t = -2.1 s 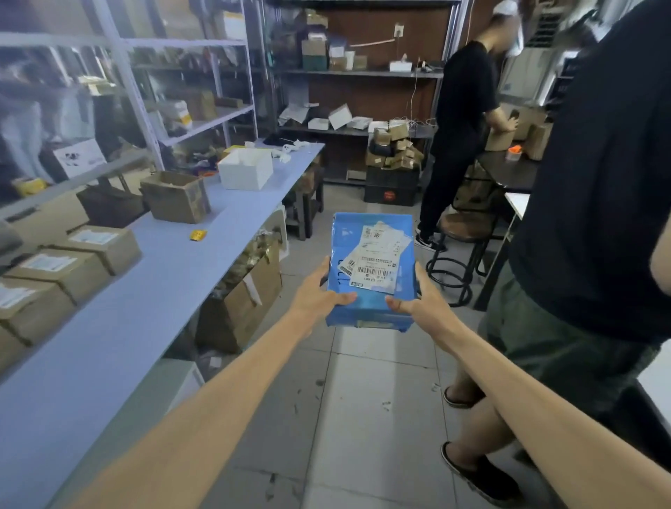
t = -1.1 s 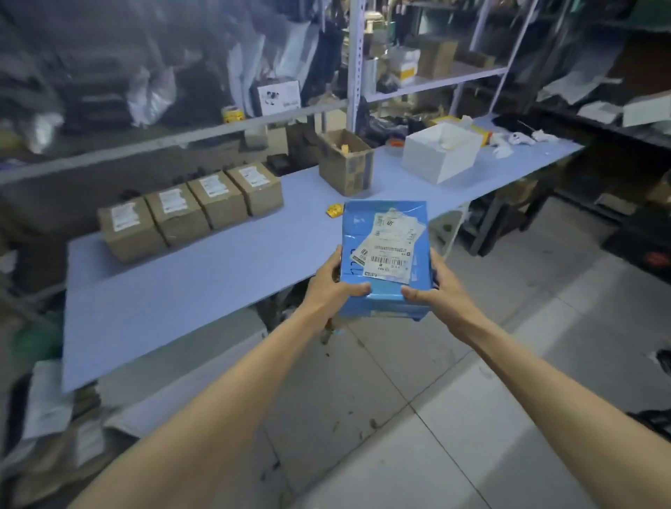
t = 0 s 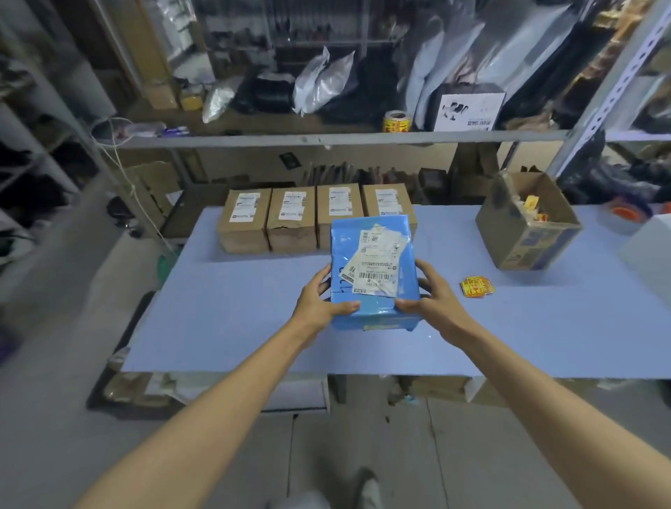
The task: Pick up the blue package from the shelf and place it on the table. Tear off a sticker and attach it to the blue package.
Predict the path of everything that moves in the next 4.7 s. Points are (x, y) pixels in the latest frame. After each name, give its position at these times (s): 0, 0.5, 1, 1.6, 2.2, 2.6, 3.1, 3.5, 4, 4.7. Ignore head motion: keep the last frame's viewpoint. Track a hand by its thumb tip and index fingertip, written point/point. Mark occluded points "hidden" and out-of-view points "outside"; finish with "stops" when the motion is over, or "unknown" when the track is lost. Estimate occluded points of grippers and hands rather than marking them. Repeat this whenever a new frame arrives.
blue package with white labels: (374, 272) (361, 255) (361, 258) (368, 263) (389, 264) (400, 262) stops
left hand: (362, 305)/(337, 263) (349, 289)/(334, 265) (341, 284)/(334, 271) (353, 291)/(339, 271) (374, 291)/(358, 272) (384, 288)/(367, 268) (381, 287)/(362, 270) (370, 279)/(363, 270) (365, 277)/(359, 269) (368, 260)/(367, 255)
right hand: (392, 304)/(403, 261) (377, 288)/(386, 255) (378, 283)/(390, 266) (382, 285)/(393, 263) (404, 284)/(409, 264) (414, 282)/(418, 262) (422, 272)/(424, 262) (466, 292)/(466, 280) (463, 306)/(450, 297) (461, 299)/(452, 292)

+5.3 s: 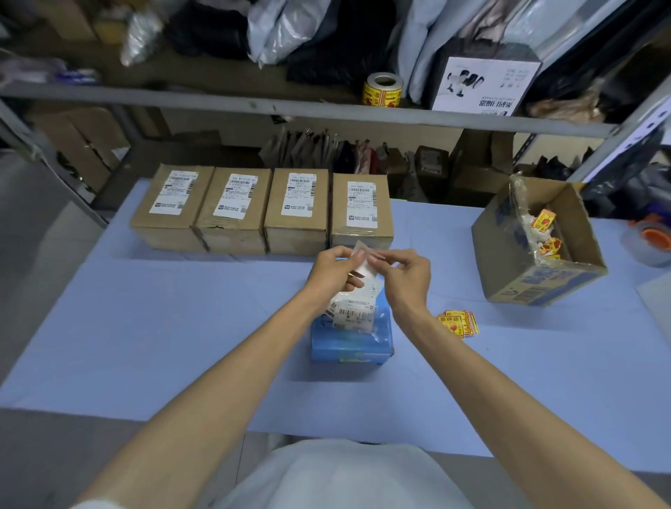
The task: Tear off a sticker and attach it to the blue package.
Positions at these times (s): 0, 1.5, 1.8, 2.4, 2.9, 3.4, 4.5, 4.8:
yellow and red fragile sticker: (364, 258) (352, 271) (356, 277) (359, 273) (363, 267) (347, 262) stops
left hand: (363, 250)/(363, 260) (348, 257)/(347, 257) (348, 255)/(350, 259) (345, 258)/(347, 263) (348, 262)/(349, 268) (344, 255)/(347, 259) (343, 255)/(338, 254) (342, 260)/(341, 258)
right hand: (369, 256)/(371, 249) (357, 261)/(364, 256) (358, 262)/(356, 262) (357, 263)/(359, 253) (356, 261)/(363, 241) (351, 257)/(345, 261) (354, 260)/(349, 265) (352, 264)/(345, 267)

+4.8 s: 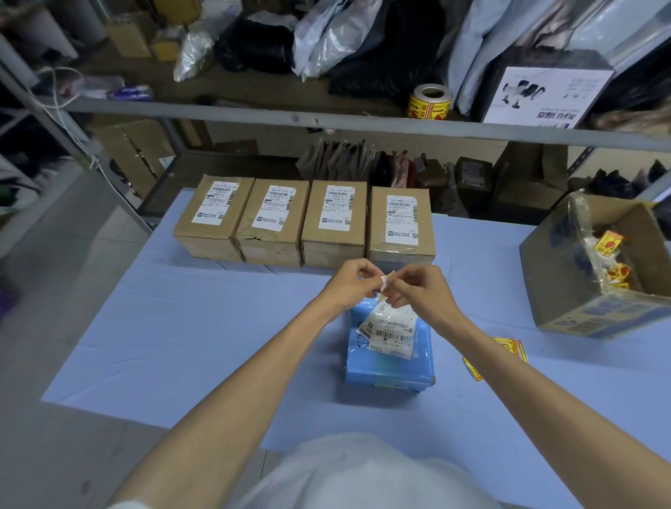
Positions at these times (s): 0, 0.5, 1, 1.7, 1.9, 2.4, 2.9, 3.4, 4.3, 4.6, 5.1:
yellow and red fragile sticker: (386, 285) (379, 289) (379, 292) (389, 291) (389, 290) (389, 294) (398, 300) (392, 289) (401, 313) (405, 314) (408, 317)
white sticker backing paper: hidden (372, 287) (365, 290) (349, 278) hidden hidden hidden hidden hidden hidden hidden
left hand: (383, 280)/(382, 278) (371, 282)/(382, 277) (375, 285)/(375, 282) (340, 272)/(341, 274) (337, 266)/(348, 278) (348, 273)/(367, 272) (394, 301)/(384, 299) (382, 289)/(380, 291) (391, 309)/(387, 309) (393, 310)/(390, 310) (399, 318)/(394, 316)
right hand: (394, 285)/(386, 288) (389, 279)/(379, 277) (389, 288)/(386, 286) (396, 290)/(402, 269) (395, 289)/(400, 271) (395, 287)/(393, 283) (399, 290)/(393, 289) (405, 290)/(405, 293) (414, 310)/(418, 314) (415, 315)/(421, 304) (420, 313)/(422, 319)

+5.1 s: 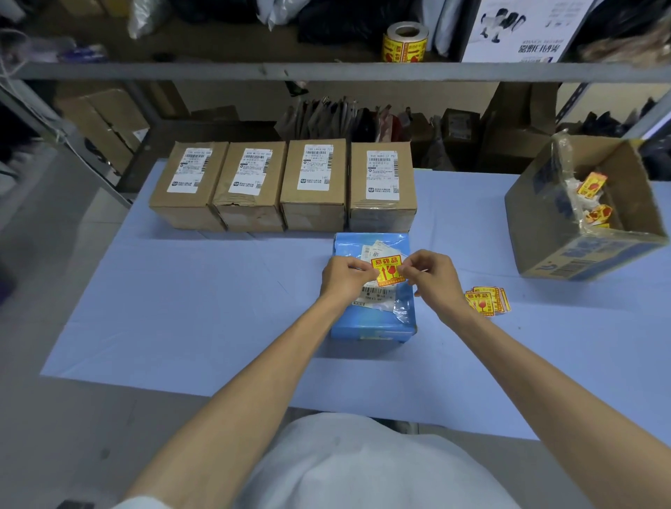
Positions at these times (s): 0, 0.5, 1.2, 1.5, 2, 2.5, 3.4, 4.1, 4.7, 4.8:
yellow and red fragile sticker: (388, 270) (391, 284) (389, 294) stops
left hand: (379, 272)/(374, 270) (383, 282)/(367, 274) (380, 292)/(362, 283) (380, 290)/(362, 281) (380, 292)/(362, 282) (379, 291)/(358, 283) (391, 304)/(362, 286) (384, 303)/(361, 288) (363, 275)/(358, 271) (356, 263)/(361, 254)
right hand: (399, 265)/(402, 271) (404, 281)/(407, 283) (402, 291)/(421, 277) (402, 290)/(420, 276) (403, 292)/(418, 277) (408, 291)/(421, 284) (384, 291)/(410, 287) (399, 302)/(408, 287) (403, 282)/(412, 279) (396, 268)/(402, 252)

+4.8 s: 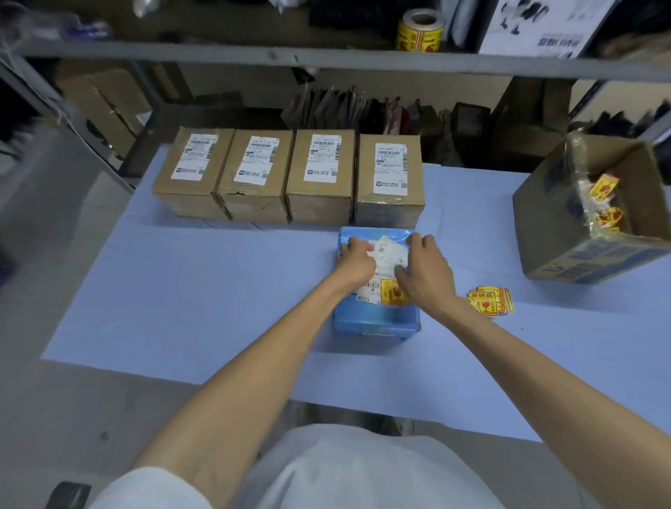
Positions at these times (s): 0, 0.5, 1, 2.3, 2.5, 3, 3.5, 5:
blue package with white labels: (377, 282) (377, 282) (377, 282) (377, 282) (377, 282) (377, 282) (377, 282) (472, 260)
yellow and red fragile sticker: (394, 292) (394, 292) (394, 292) (394, 292) (394, 292) (394, 292) (394, 292) (493, 265)
white sticker backing paper: hidden (379, 212) (389, 203) (583, 182) (635, 170) hidden hidden hidden
left hand: (362, 258)/(367, 249) (381, 205)/(380, 204) (392, 203)/(391, 196) (571, 178)/(576, 184) (623, 171)/(625, 177) (650, 147)/(640, 143) (577, 158)/(576, 155) (439, 248)/(432, 243)
right hand: (402, 265)/(409, 249) (381, 223)/(378, 216) (394, 195)/(389, 197) (588, 182)/(579, 186) (637, 172)/(631, 177) outside (618, 177)/(602, 170) (503, 267)/(517, 237)

